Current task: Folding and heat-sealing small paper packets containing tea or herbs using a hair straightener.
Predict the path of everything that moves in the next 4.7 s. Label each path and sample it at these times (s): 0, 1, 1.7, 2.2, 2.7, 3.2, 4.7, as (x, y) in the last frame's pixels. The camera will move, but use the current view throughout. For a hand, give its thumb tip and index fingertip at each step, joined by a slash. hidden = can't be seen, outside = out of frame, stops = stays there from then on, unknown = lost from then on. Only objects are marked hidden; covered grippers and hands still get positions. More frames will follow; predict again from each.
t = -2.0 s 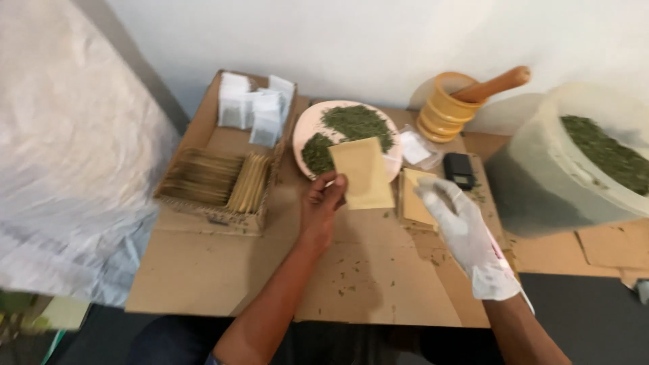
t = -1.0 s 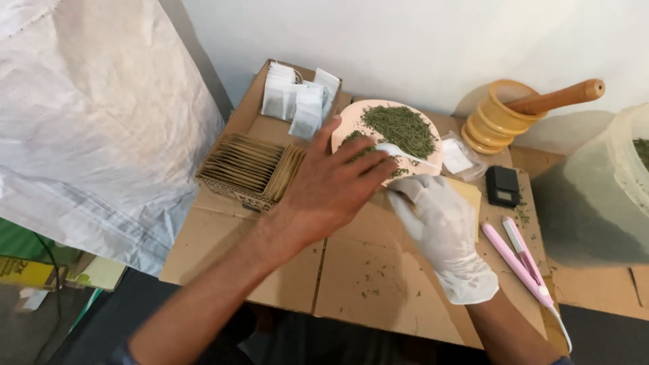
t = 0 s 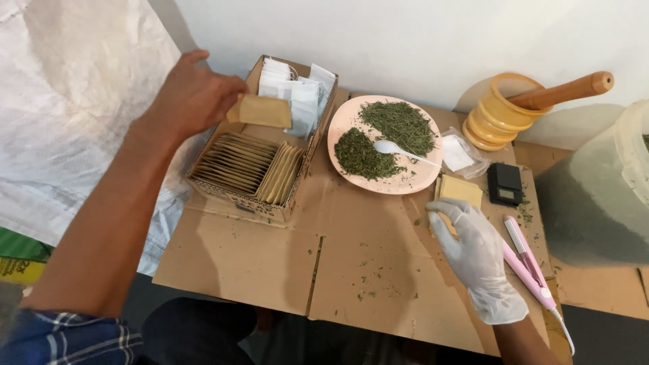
left hand: (238, 93)/(243, 93) (239, 129)/(247, 131) (395, 225)/(405, 233) (384, 215)/(394, 221) (384, 215)/(390, 215) (382, 217)/(393, 218) (287, 99)/(287, 96)
right hand: (434, 218)/(430, 208) (401, 208)/(399, 204) stops

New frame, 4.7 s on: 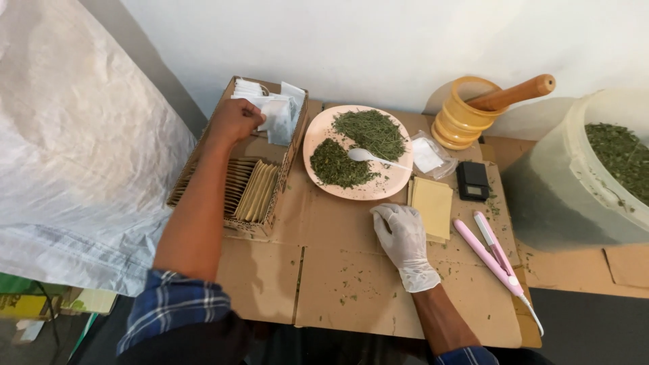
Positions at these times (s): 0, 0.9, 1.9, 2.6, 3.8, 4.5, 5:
white filled tea bag: (260, 118) (382, 215) (385, 243) (356, 242) (357, 250) (366, 255) (359, 257)
pink hair straightener: (489, 254) (489, 254) (489, 254) (487, 242) (407, 256) (385, 264) (379, 264)
left hand: (260, 117)/(259, 114) (363, 209)/(348, 197) (367, 235)/(373, 233) (338, 234)/(347, 229) (338, 244)/(340, 237) (347, 250)/(351, 248) (345, 250)/(346, 247)
right hand: (375, 214)/(374, 213) (394, 201)/(392, 196) (409, 240)/(406, 224) (473, 254)/(497, 241) (409, 276)/(408, 238) (384, 279)/(382, 246) (380, 277)/(376, 248)

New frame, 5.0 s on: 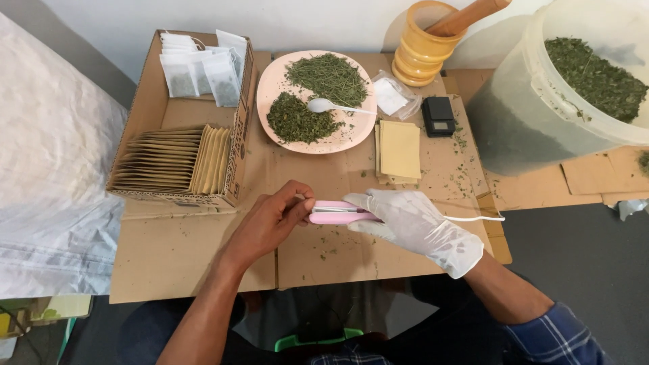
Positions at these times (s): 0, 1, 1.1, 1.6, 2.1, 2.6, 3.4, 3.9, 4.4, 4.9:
white filled tea bag: (327, 209) (332, 225) (332, 225) (331, 232) (330, 238) (333, 237) (326, 228) (334, 225) hidden hidden
left hand: (311, 205)/(313, 202) (311, 205)/(312, 204) (310, 204)/(312, 203) (314, 202)/(313, 204) (312, 204)/(316, 199) (319, 210)/(323, 209) (321, 207)/(322, 201) (321, 204)/(330, 207) (336, 226)/(335, 206) (333, 220)/(335, 199)
right hand: (352, 226)/(345, 198) (348, 223)/(342, 201) (346, 222)/(346, 203) (347, 223)/(338, 206) (351, 232)/(340, 213) (356, 232)/(345, 215) (356, 227)/(348, 206) (359, 223)/(351, 201) (357, 225)/(350, 202) (359, 223)/(352, 193)

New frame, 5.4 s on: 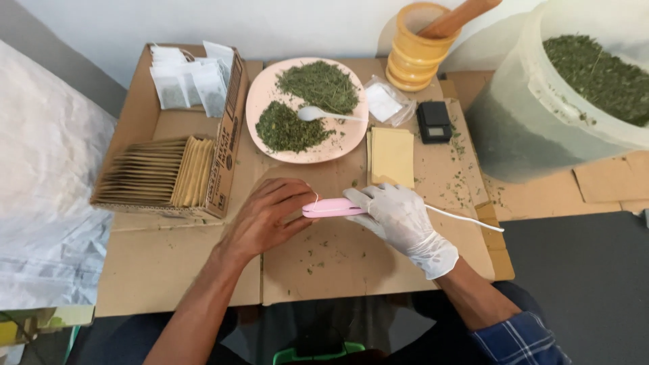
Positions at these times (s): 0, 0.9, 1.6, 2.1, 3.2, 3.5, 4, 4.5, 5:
pink hair straightener: (342, 208) (358, 181) (354, 183) (352, 183) (354, 186) (353, 188) (349, 186) stops
left hand: (313, 215)/(315, 199) (333, 188)/(334, 165) (327, 191)/(327, 172) (328, 190)/(328, 174) (329, 187)/(330, 172) (329, 188)/(329, 174) (335, 191)/(334, 171) stops
right hand: (347, 220)/(352, 202) (367, 195)/(366, 172) (361, 196)/(358, 173) (360, 196)/(358, 172) (353, 195)/(355, 176) (351, 198)/(354, 180) (357, 186)/(349, 188) (359, 185)/(349, 193) (360, 183)/(356, 202)

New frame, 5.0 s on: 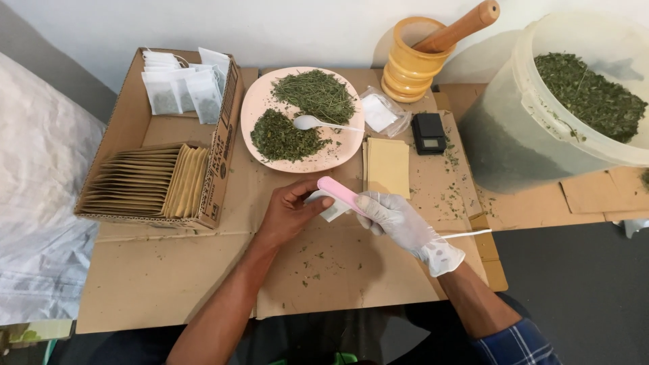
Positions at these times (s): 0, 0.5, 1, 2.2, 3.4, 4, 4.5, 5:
left hand: (331, 203)/(330, 183) (330, 201)/(330, 184) (334, 206)/(332, 175) (329, 204)/(335, 202) (327, 206)/(331, 200) (328, 205)/(333, 201) stops
right hand: (356, 198)/(352, 216) (353, 198)/(349, 204) (354, 204)/(358, 186) (354, 204)/(358, 185) (352, 202)/(356, 182) (353, 197)/(357, 183) (351, 198)/(351, 195) (356, 198)/(352, 197)

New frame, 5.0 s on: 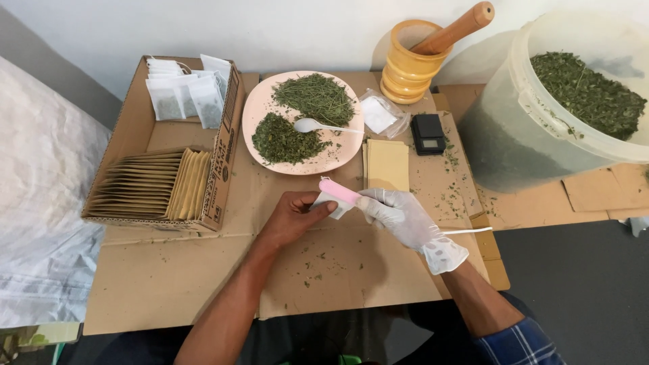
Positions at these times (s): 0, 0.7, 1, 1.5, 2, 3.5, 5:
white filled tea bag: (333, 205) (334, 204) (334, 204) (334, 204) (325, 186) (311, 176) (301, 191)
pink hair straightener: (348, 195) (355, 192) (353, 191) (353, 191) (392, 180) (459, 200) (459, 200)
brown paper packet: (387, 165) (387, 165) (387, 165) (387, 165) (387, 165) (390, 170) (355, 222)
left hand: (333, 208)/(338, 205) (329, 207)/(334, 208) (330, 206)/(335, 208) (331, 205)/(335, 207) (325, 190)/(328, 190) (314, 181)/(316, 177) (305, 195)/(316, 192)
right hand: (357, 198)/(353, 197) (354, 200)/(359, 184) (356, 201)/(361, 184) (353, 202)/(358, 183) (389, 190)/(396, 167) (387, 208)/(387, 180) (372, 222)/(366, 203)

